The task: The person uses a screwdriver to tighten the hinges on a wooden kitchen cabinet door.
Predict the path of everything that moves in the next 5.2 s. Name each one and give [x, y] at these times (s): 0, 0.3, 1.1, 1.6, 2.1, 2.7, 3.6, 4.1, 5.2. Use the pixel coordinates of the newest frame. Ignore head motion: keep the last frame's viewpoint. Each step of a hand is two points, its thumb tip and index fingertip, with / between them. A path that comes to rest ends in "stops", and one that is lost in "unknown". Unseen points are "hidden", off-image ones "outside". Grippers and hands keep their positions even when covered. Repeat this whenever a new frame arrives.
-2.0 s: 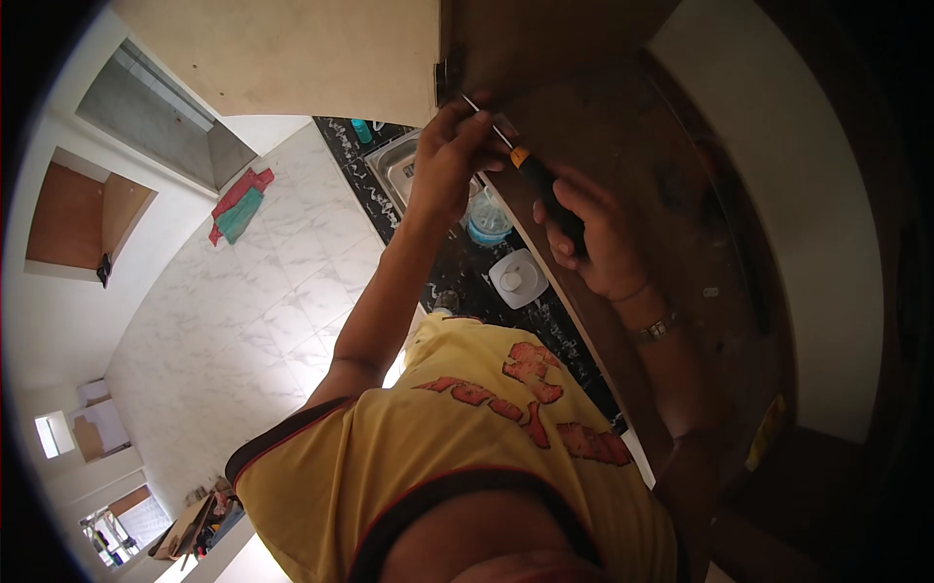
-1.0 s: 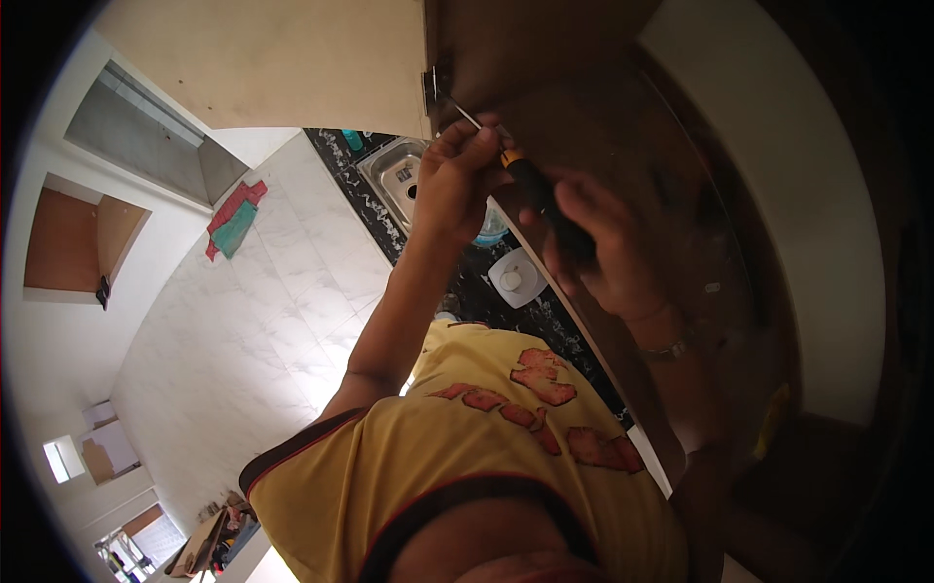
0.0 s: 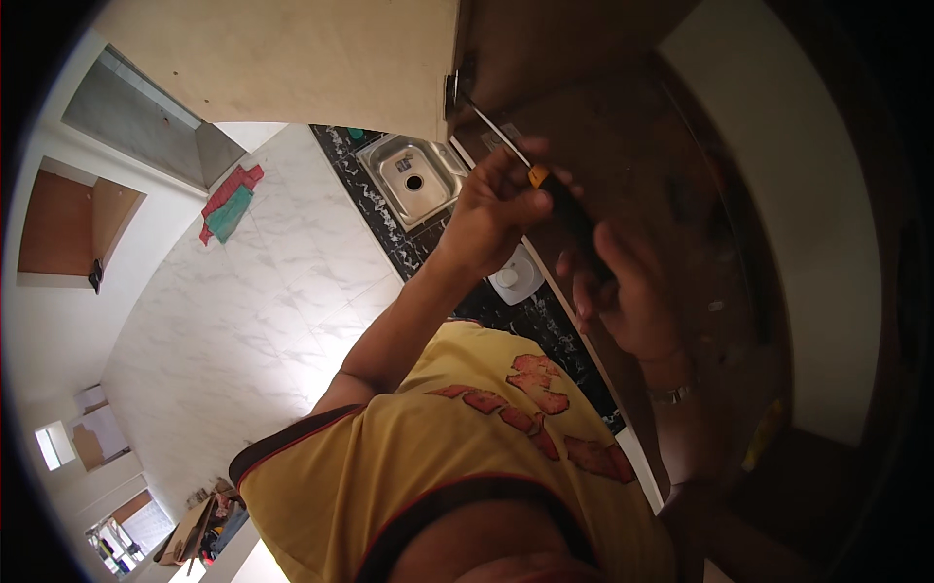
screwdriver with black and orange handle: [540, 178] [538, 173] [543, 177] [538, 179] [546, 182] [544, 185] [552, 184] [548, 179] [662, 212]
left hand: [545, 194]/[545, 147] [552, 196]/[547, 133] [550, 184]/[539, 140] [550, 199]/[539, 129] [555, 198]/[550, 129] [500, 132]/[508, 123] [492, 124]/[500, 111] [509, 131]/[517, 119] [458, 105]/[456, 102]
right hand: [601, 234]/[583, 220] [581, 239]/[583, 212] [583, 238]/[588, 197] [587, 252]/[595, 221] [593, 259]/[587, 227] [575, 243]/[583, 215] [587, 246]/[594, 214] [594, 238]/[599, 199] [674, 266]/[677, 235]

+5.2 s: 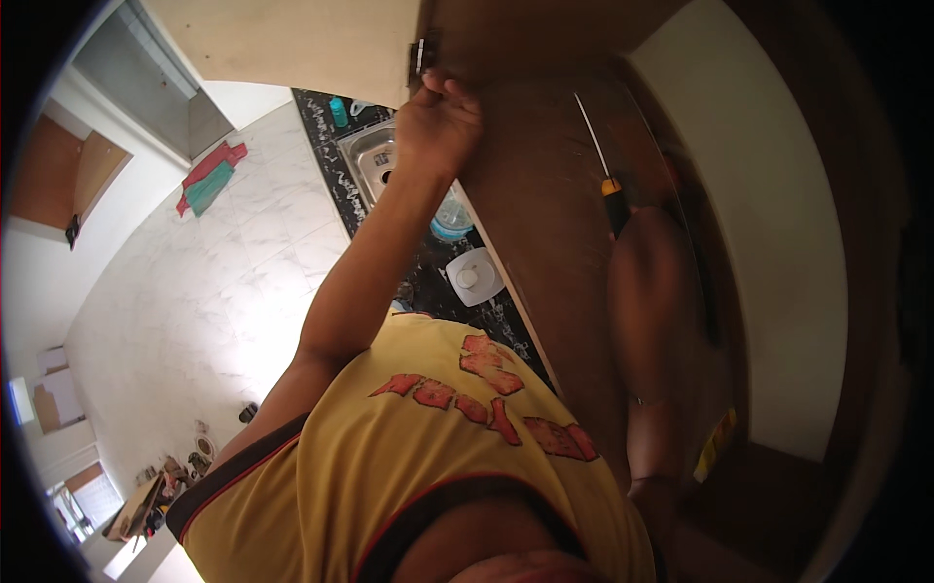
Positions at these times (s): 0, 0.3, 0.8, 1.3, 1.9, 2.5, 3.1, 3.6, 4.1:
screwdriver with black and orange handle: [611, 188] [601, 191] [604, 182] [512, 144] [502, 130] [499, 132] [509, 127] [495, 125] [494, 124]
left hand: [428, 76]/[425, 71] [434, 75]/[441, 63] [519, 99]/[509, 100] [479, 86]/[492, 83] [454, 76]/[454, 73] [448, 76]/[461, 72] [493, 107]/[501, 98] [478, 92]/[505, 85] [454, 78]/[471, 62]
right hand: [621, 241]/[627, 214] [616, 238]/[621, 211] [617, 233]/[620, 206] [544, 194]/[536, 171] [559, 158]/[522, 156] [548, 170]/[509, 141] [516, 178]/[534, 132] [514, 181]/[531, 150] [536, 182]/[550, 134]

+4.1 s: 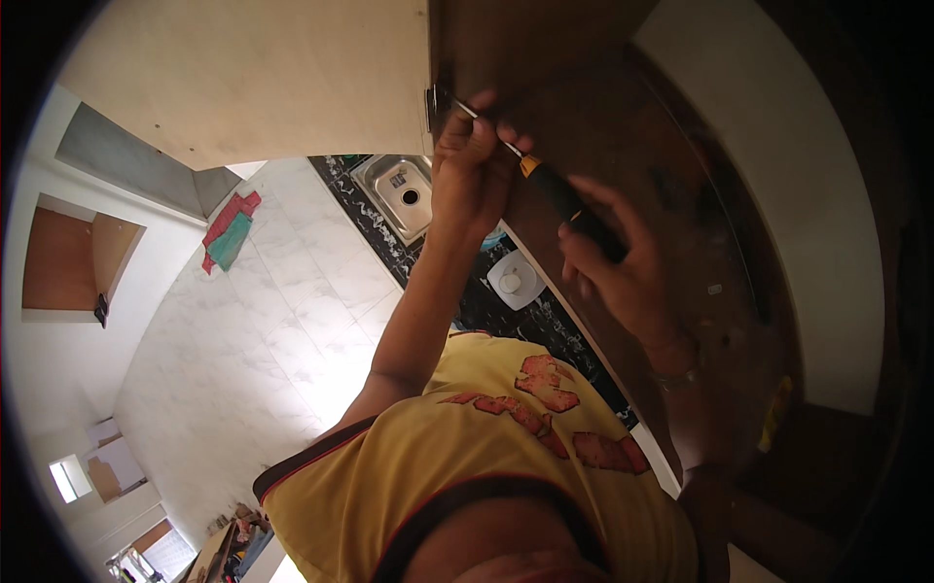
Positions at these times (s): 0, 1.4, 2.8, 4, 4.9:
screwdriver with black and orange handle: [531, 168] [530, 171] [536, 178] [583, 188] [537, 169]
left hand: [476, 121]/[488, 98] [474, 133]/[488, 102] [515, 155]/[522, 124] [517, 103]/[541, 105] [459, 103]/[489, 109]
right hand: [588, 228]/[590, 171] [569, 234]/[571, 183] [573, 251]/[586, 208] [633, 251]/[616, 221] [597, 212]/[569, 196]

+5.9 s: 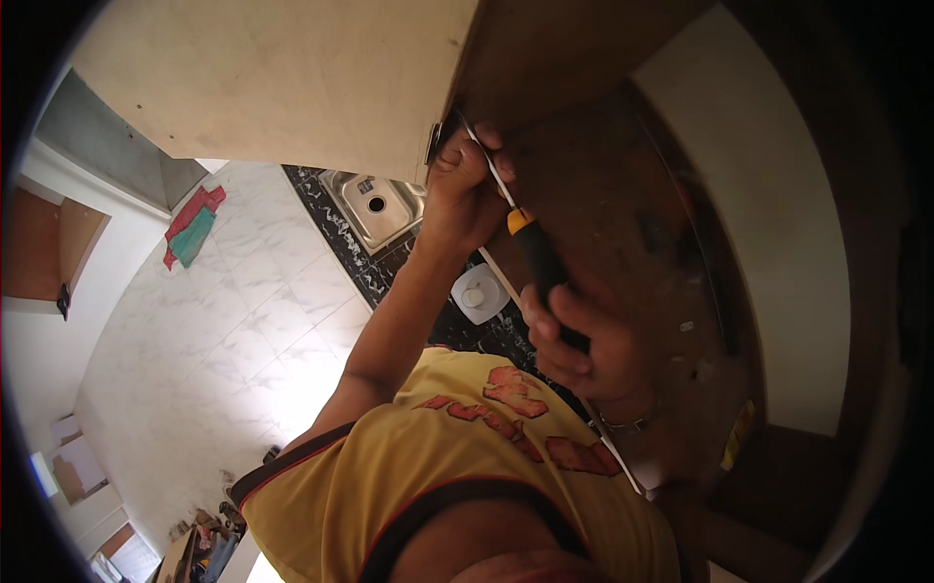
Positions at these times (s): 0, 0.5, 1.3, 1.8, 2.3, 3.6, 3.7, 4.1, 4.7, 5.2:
light wooden cabinet door: [285, 80] [285, 80] [285, 80] [285, 80] [285, 80] [355, 31] [358, 28] [340, 9] [307, 19] outside
left hand: [458, 146]/[484, 141] [460, 144]/[484, 89] [452, 134]/[477, 85] [450, 130]/[491, 103] [448, 132]/[470, 103] [445, 175]/[415, 137] [461, 158]/[428, 125] [449, 142]/[425, 127] [460, 138]/[426, 126] [452, 137]/[424, 124]
right hand: [579, 294]/[531, 234] [568, 287]/[534, 231] [551, 315]/[536, 250] [549, 289]/[560, 227] [575, 296]/[597, 233] [588, 273]/[551, 248] [587, 275]/[549, 250] [582, 283]/[524, 269] [553, 303]/[567, 246] [575, 287]/[577, 242]

